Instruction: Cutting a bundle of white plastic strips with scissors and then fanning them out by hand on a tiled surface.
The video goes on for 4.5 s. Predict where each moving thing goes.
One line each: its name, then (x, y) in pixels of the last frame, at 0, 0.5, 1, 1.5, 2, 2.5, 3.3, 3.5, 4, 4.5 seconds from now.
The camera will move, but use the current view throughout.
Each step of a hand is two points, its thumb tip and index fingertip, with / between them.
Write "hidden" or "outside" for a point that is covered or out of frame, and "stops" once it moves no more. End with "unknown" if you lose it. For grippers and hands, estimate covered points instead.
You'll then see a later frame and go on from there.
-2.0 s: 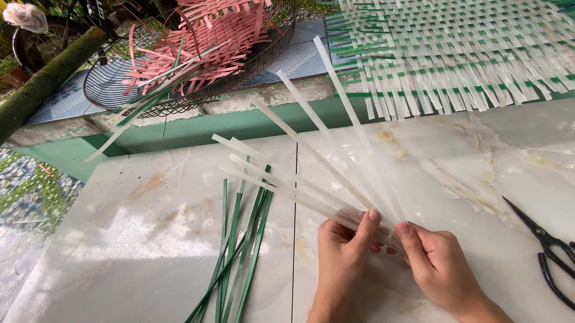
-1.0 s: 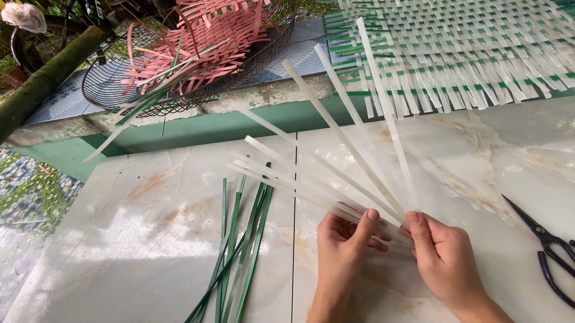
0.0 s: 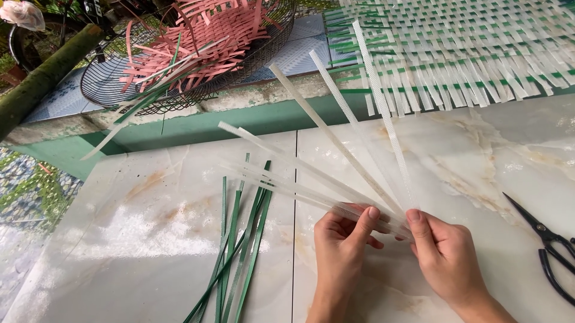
bundle of white plastic strips: (341, 165) (345, 163) (353, 156) (346, 161) (354, 155) (354, 154) (358, 151) (351, 156) (351, 157) (348, 160)
left hand: (377, 209)/(379, 219) (381, 211)/(384, 222) (382, 211)/(382, 219) (377, 209)/(377, 229) (385, 213)/(386, 227) (383, 213)/(389, 234) (393, 222)/(390, 225) (400, 225)/(395, 240) (379, 211)/(381, 227) (383, 212)/(382, 225)
right hand: (413, 215)/(427, 251) (414, 212)/(431, 249) (421, 210)/(426, 246) (423, 213)/(421, 242) (430, 207)/(422, 234) (433, 205)/(430, 238) (439, 199)/(433, 234) (434, 204)/(427, 233) (433, 205)/(426, 232) (428, 206)/(427, 237)

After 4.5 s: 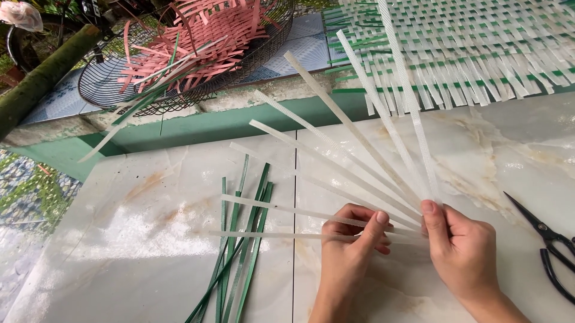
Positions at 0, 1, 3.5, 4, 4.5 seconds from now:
bundle of white plastic strips: (349, 160) (356, 150) hidden (372, 294) (374, 296)
left hand: (385, 213)/(383, 226) (410, 244)/(395, 223) unknown

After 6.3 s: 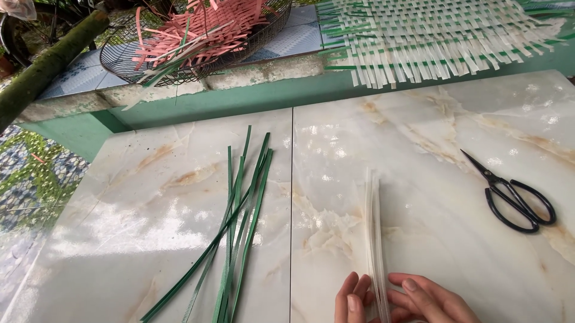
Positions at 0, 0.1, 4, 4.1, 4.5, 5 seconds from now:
bundle of white plastic strips: (376, 251) (374, 251) hidden (457, 191) (440, 161) (430, 137)
left hand: (349, 298)/(358, 277) (359, 304)/(357, 280) (364, 169)/(424, 181) (353, 178)/(407, 178) (340, 178)/(377, 169) (365, 172)/(383, 162)

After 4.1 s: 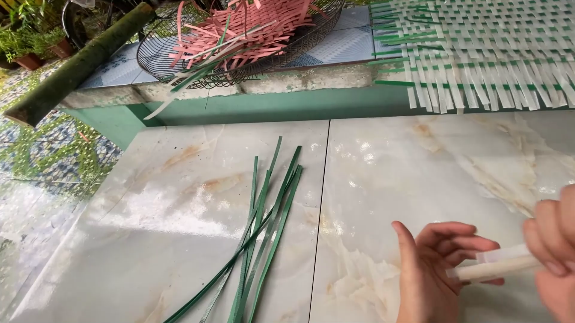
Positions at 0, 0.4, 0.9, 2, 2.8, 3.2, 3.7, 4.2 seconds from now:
bundle of white plastic strips: (535, 256) (515, 213) (502, 179) (416, 168) (410, 183) (406, 184) (403, 185) (358, 180)
left hand: (399, 222)/(473, 236) (382, 219)/(432, 216) (420, 225)/(443, 212) (425, 215)/(448, 224) (420, 214)/(439, 207) (418, 213)/(440, 216) (418, 210)/(436, 214) (383, 202)/(398, 205)

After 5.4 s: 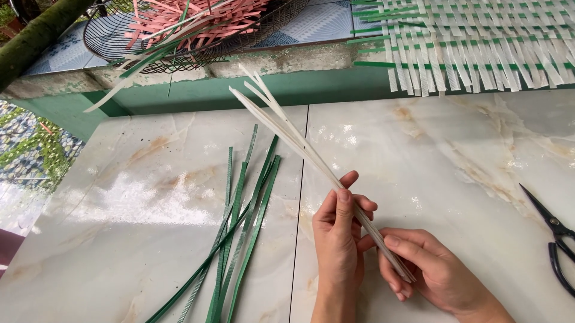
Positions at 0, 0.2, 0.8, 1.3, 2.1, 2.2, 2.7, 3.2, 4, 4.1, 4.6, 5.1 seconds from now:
bundle of white plastic strips: (332, 179) (336, 178) (338, 166) (435, 139) (403, 139) (413, 140) (433, 143) (399, 138) (431, 145) (417, 145) (425, 147) (408, 145)
left hand: (344, 189)/(361, 202) (350, 188)/(370, 205) (358, 189)/(377, 180) (408, 207)/(424, 192) (417, 207)/(420, 199) (416, 204)/(426, 202) (426, 214)/(442, 206) (403, 202)/(415, 185) (410, 212)/(423, 195) (408, 211)/(420, 194) (415, 214)/(389, 237) (419, 220)/(380, 230)
right hand: (385, 239)/(394, 273) (385, 240)/(376, 265) (392, 228)/(365, 249) (394, 229)/(381, 215) (396, 225)/(384, 223) (398, 223)/(386, 221) (400, 226)/(395, 239) (392, 226)/(371, 227) (394, 225)/(380, 219) (393, 225)/(379, 218) (391, 233)/(378, 232) (384, 255)/(375, 257)

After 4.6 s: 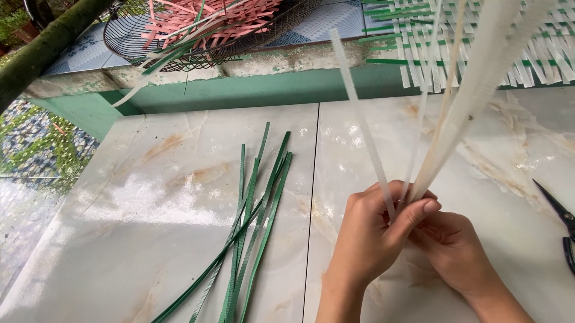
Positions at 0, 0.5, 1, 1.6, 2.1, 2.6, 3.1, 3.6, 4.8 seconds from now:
bundle of white plastic strips: (440, 139) (424, 137) (435, 137) (479, 150) (469, 142) (464, 142) (433, 131) (419, 131) (414, 129)
left hand: (432, 203)/(406, 225) (436, 208)/(397, 219) (448, 212)/(419, 216) (454, 219)/(440, 221) (448, 207)/(430, 216) (431, 203)/(416, 219) (417, 198)/(402, 211) (416, 200)/(399, 218) (404, 200)/(402, 210)
right hand: (405, 225)/(392, 224) (399, 247)/(390, 248) (399, 232)/(410, 241) (418, 228)/(427, 239) (420, 217)/(409, 233) (418, 220)/(394, 225) (410, 217)/(386, 220) (406, 216)/(390, 233) (393, 229)/(383, 228)

